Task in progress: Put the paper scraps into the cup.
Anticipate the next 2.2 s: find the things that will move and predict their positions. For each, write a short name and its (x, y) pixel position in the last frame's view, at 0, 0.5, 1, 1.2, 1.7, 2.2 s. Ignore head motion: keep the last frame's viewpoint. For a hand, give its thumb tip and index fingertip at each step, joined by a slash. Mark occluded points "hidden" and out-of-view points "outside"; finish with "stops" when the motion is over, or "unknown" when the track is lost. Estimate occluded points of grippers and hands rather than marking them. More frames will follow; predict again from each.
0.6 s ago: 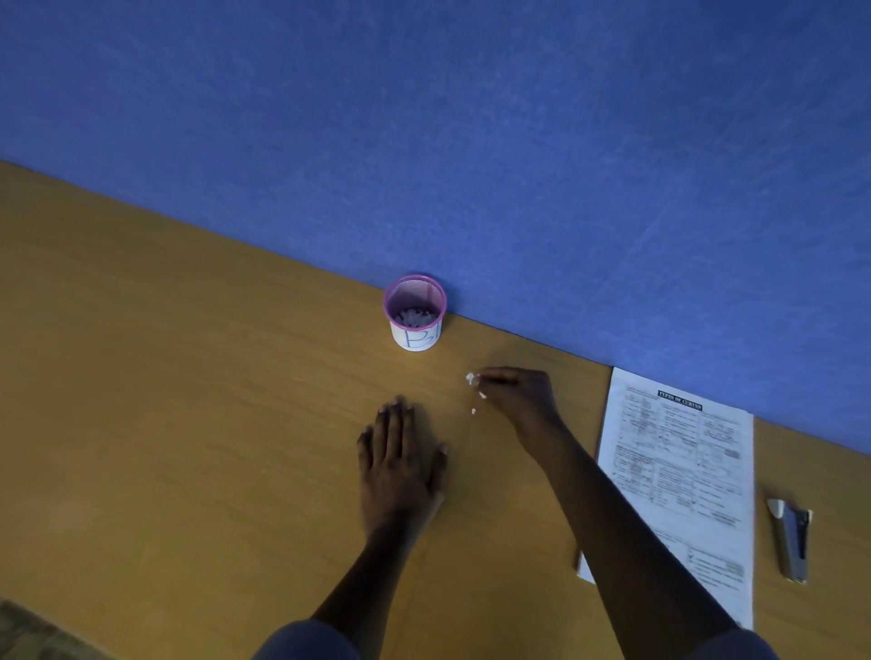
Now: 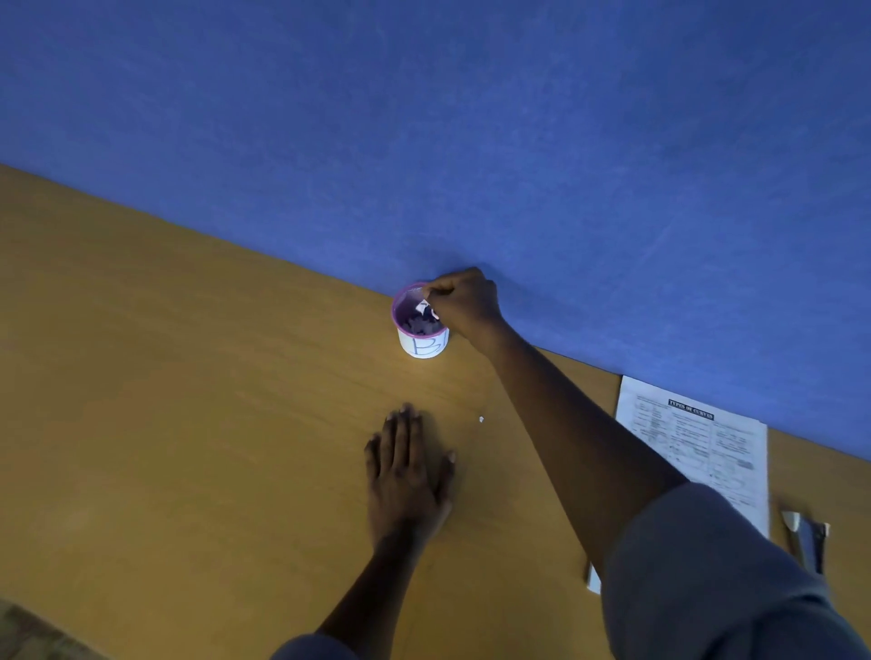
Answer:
tiny white paper scrap: (480, 419) (480, 419) (480, 419) (472, 403) (449, 361) (426, 316)
right hand: (435, 293)/(431, 303) (472, 335)/(472, 339) (484, 421)/(479, 418) (488, 419)/(479, 422) (464, 360)/(461, 363) (437, 301)/(434, 308)

